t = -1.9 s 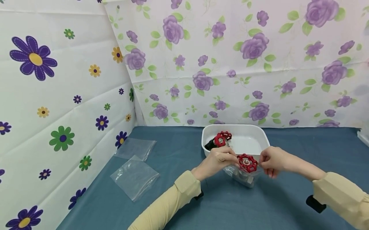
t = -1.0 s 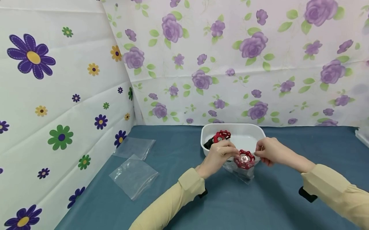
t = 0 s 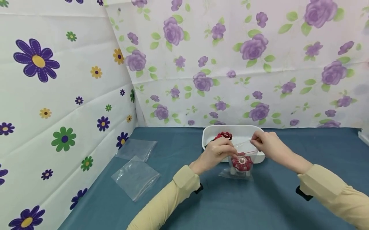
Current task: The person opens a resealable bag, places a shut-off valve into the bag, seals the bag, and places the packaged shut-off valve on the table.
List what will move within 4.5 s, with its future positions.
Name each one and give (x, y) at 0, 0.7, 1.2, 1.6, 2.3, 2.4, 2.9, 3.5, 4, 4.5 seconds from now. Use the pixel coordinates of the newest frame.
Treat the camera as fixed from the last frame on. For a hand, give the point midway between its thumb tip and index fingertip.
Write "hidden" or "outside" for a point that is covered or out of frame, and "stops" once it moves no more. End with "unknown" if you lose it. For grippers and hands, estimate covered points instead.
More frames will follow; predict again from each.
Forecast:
metal shut-off valve with red handwheel: (242, 166) (249, 169) stops
clear resealable plastic bag: (240, 164) (248, 165) stops
left hand: (234, 155) (236, 156) (232, 151) (232, 147) stops
right hand: (247, 142) (252, 142) (255, 143) (258, 144) (260, 145) (260, 145) (253, 141) (233, 149) stops

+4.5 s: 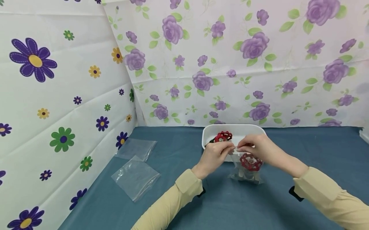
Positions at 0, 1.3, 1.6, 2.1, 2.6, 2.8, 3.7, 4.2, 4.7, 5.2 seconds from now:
right hand: (234, 149) (241, 150) (243, 151) (242, 150) (246, 151) stops

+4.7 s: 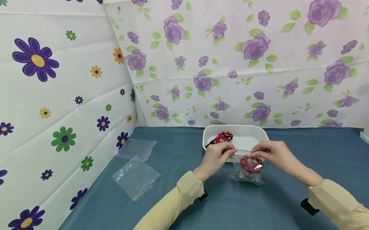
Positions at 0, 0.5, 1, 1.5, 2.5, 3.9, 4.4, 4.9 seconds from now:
right hand: (249, 153) (247, 151) (246, 152) (247, 152) (252, 152) (259, 152) stops

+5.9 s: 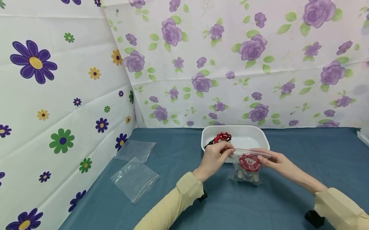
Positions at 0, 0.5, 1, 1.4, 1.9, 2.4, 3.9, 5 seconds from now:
metal shut-off valve with red handwheel: (249, 169) (249, 170) (249, 169) (250, 169) (250, 168) (256, 170) (296, 176) (312, 185)
clear resealable plastic bag: (247, 167) (248, 167) (247, 166) (248, 166) (248, 166) (255, 168) (297, 170) (312, 178)
left hand: (231, 150) (230, 150) (222, 152) (218, 153) (208, 156) (191, 158) (163, 167) (159, 172)
right hand: (251, 152) (251, 153) (250, 151) (250, 151) (251, 150) (257, 152) (298, 150) (310, 160)

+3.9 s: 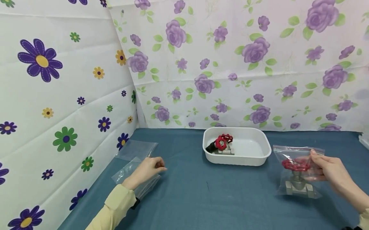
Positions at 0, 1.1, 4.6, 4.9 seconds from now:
metal shut-off valve with red handwheel: (298, 178) (313, 187) (310, 189) (308, 189)
clear resealable plastic bag: (298, 172) (313, 180) (309, 184) (308, 184)
clear resealable plastic bag: (134, 179) (135, 179) (151, 172) (156, 170)
left hand: (164, 167) (160, 172) (165, 154) (168, 151)
right hand: (299, 153) (311, 162) (322, 157) (322, 149)

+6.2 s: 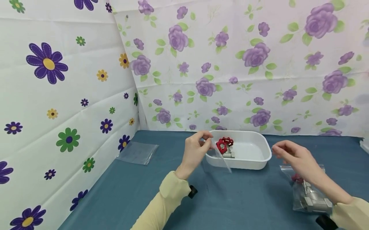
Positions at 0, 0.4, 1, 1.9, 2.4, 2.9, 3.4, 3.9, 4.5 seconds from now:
clear resealable plastic bag: (214, 163) (228, 167) (238, 168) (239, 170) (242, 173) (240, 178) (234, 176) stops
left hand: (209, 137) (219, 138) (230, 139) (232, 138) (240, 146) (237, 150) (239, 152) (247, 167) (247, 177)
right hand: (269, 147) (260, 147) (243, 152) (243, 155) (246, 155) (245, 155) (244, 156) (244, 153) (246, 151)

